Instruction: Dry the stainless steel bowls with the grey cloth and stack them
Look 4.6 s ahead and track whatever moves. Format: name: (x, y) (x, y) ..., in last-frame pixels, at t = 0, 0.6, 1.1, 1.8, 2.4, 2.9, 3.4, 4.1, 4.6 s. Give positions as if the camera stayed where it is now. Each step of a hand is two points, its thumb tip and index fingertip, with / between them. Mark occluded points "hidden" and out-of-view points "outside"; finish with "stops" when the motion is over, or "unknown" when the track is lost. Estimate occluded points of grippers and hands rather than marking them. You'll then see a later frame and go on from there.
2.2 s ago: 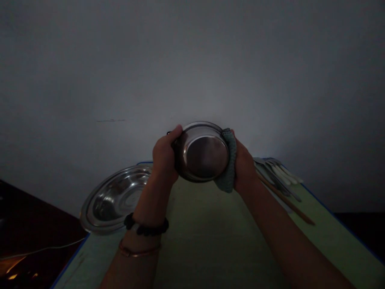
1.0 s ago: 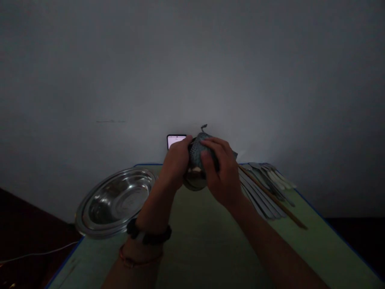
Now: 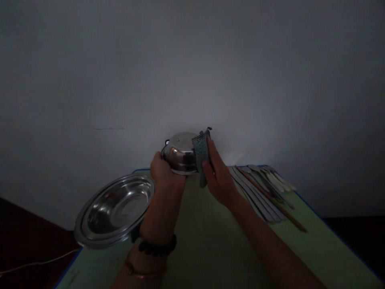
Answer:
small stainless steel bowl: (195, 162) (194, 149) (211, 170) (192, 156) (213, 172) (212, 164) (216, 162) (204, 169) (203, 179)
grey cloth: (202, 154) (209, 141) (230, 148) (206, 143) (219, 160) (223, 156) (228, 163) (218, 149) (206, 168)
right hand: (204, 164)/(207, 139) (200, 170)/(200, 141) (235, 145)/(220, 140) (201, 163)/(201, 140) (220, 149)/(209, 139) (231, 141)/(220, 145) (227, 148)/(222, 150) (218, 156)/(220, 142) (210, 167)/(206, 151)

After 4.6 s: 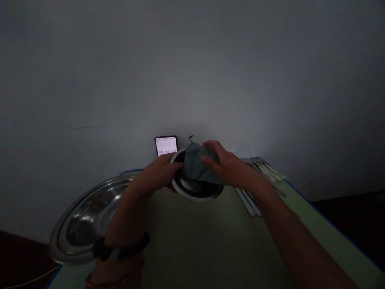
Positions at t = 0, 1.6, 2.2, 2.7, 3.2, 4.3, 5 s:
small stainless steel bowl: (196, 175) (183, 149) (274, 204) (314, 234) (311, 239) stops
stainless steel bowl: (99, 215) (99, 215) (99, 215) (99, 215) (99, 215) (97, 223) (187, 174)
grey cloth: (200, 164) (214, 193) (232, 191) (214, 194) (211, 210) (196, 209) (206, 213)
left hand: (187, 166)/(193, 165) (168, 147)/(171, 135) (237, 171)/(227, 190) (229, 191)/(221, 189) (186, 188)/(183, 181) (133, 193)/(130, 195) (161, 173)/(154, 143)
right hand: (203, 162)/(199, 146) (209, 190)/(204, 183) (269, 184)/(264, 187) (310, 215)/(305, 213) (229, 210)/(224, 196) (194, 216)/(192, 200) (208, 165)/(204, 165)

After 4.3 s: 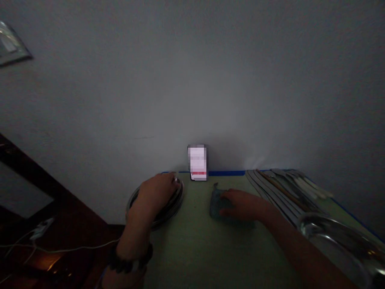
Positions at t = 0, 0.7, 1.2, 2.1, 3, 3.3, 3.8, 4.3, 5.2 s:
stainless steel bowl: (156, 199) (218, 173) (198, 191) (213, 201) (216, 219) (213, 226) (218, 198) (220, 199) (220, 201)
grey cloth: (224, 206) (233, 211) (229, 200) (220, 179) (236, 164) (235, 161) (220, 186) (222, 181) (219, 181)
left hand: (177, 184)/(173, 186) (198, 170)/(192, 148) (186, 175)/(188, 175) (202, 178)/(206, 180) (206, 189)/(214, 189) (203, 192)/(208, 196) (203, 178)/(206, 185) stops
right hand: (222, 213)/(220, 200) (235, 169)/(231, 169) unknown

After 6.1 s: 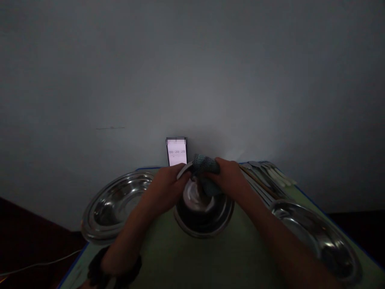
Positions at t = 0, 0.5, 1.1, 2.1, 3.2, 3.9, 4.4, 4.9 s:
stainless steel bowl: (204, 201) (191, 162) (196, 198) (194, 158) (187, 156) (189, 159) (201, 174) (190, 162)
grey cloth: (206, 172) (211, 165) (204, 173) (212, 163) (207, 165) (222, 154) (224, 153) (212, 164)
left hand: (190, 172)/(193, 176) (175, 156)/(175, 147) (187, 179)/(190, 188) (187, 158)/(183, 150) (170, 157)/(163, 141) (177, 158)/(171, 133) (186, 157)/(186, 145) (180, 160)/(173, 150)
right hand: (204, 172)/(211, 171) (207, 164)/(205, 167) (208, 172)/(208, 174) (208, 160)/(205, 156) (206, 158)/(201, 157) (216, 155)/(213, 147) (218, 154)/(216, 147) (208, 162)/(208, 157)

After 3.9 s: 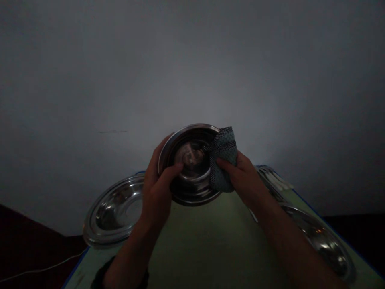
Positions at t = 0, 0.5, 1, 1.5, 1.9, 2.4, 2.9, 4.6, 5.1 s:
stainless steel bowl: (192, 164) (204, 178) (192, 166) (202, 193) (203, 188) (197, 153) (200, 177) (198, 168) (188, 152)
grey cloth: (223, 159) (225, 157) (214, 168) (202, 166) (206, 164) (218, 161) (218, 165) (217, 159) (206, 164)
left hand: (182, 163)/(176, 139) (191, 162)/(190, 150) (183, 164)/(176, 154) (187, 178)/(189, 190) (191, 176)/(190, 191) (187, 160)/(188, 169) (193, 172)/(191, 164) (183, 161)/(183, 150) (183, 157)/(169, 145)
right hand: (218, 159)/(215, 151) (219, 159)/(217, 152) (210, 166)/(209, 161) (212, 174)/(201, 168) (210, 166)/(207, 164) (219, 157)/(220, 154) (217, 164)/(216, 160) (217, 157)/(215, 160) (211, 160)/(201, 159)

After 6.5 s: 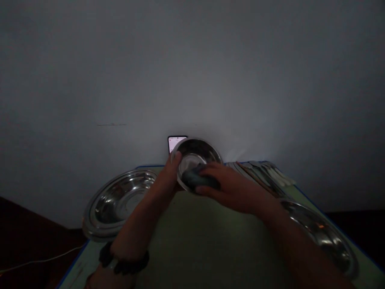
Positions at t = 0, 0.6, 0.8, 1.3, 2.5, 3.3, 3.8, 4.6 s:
stainless steel bowl: (197, 165) (199, 167) (201, 166) (211, 167) (209, 160) (188, 155) (207, 149) (194, 156)
grey cloth: (199, 178) (197, 171) (201, 180) (200, 173) (199, 167) (194, 168) (192, 173) (193, 176)
left hand: (182, 150)/(188, 150) (182, 151)/(188, 149) (181, 152)/(195, 152) (188, 158)/(207, 155) (187, 161)/(192, 150) (158, 138)/(179, 138) (182, 145)/(187, 131) (166, 141)/(185, 152)
right hand: (201, 184)/(200, 180) (201, 175)/(200, 182) (192, 187)/(187, 190) (193, 174)/(186, 163) (196, 167)/(183, 161) (183, 194)/(174, 175) (191, 173)/(180, 154) (181, 192)/(175, 170)

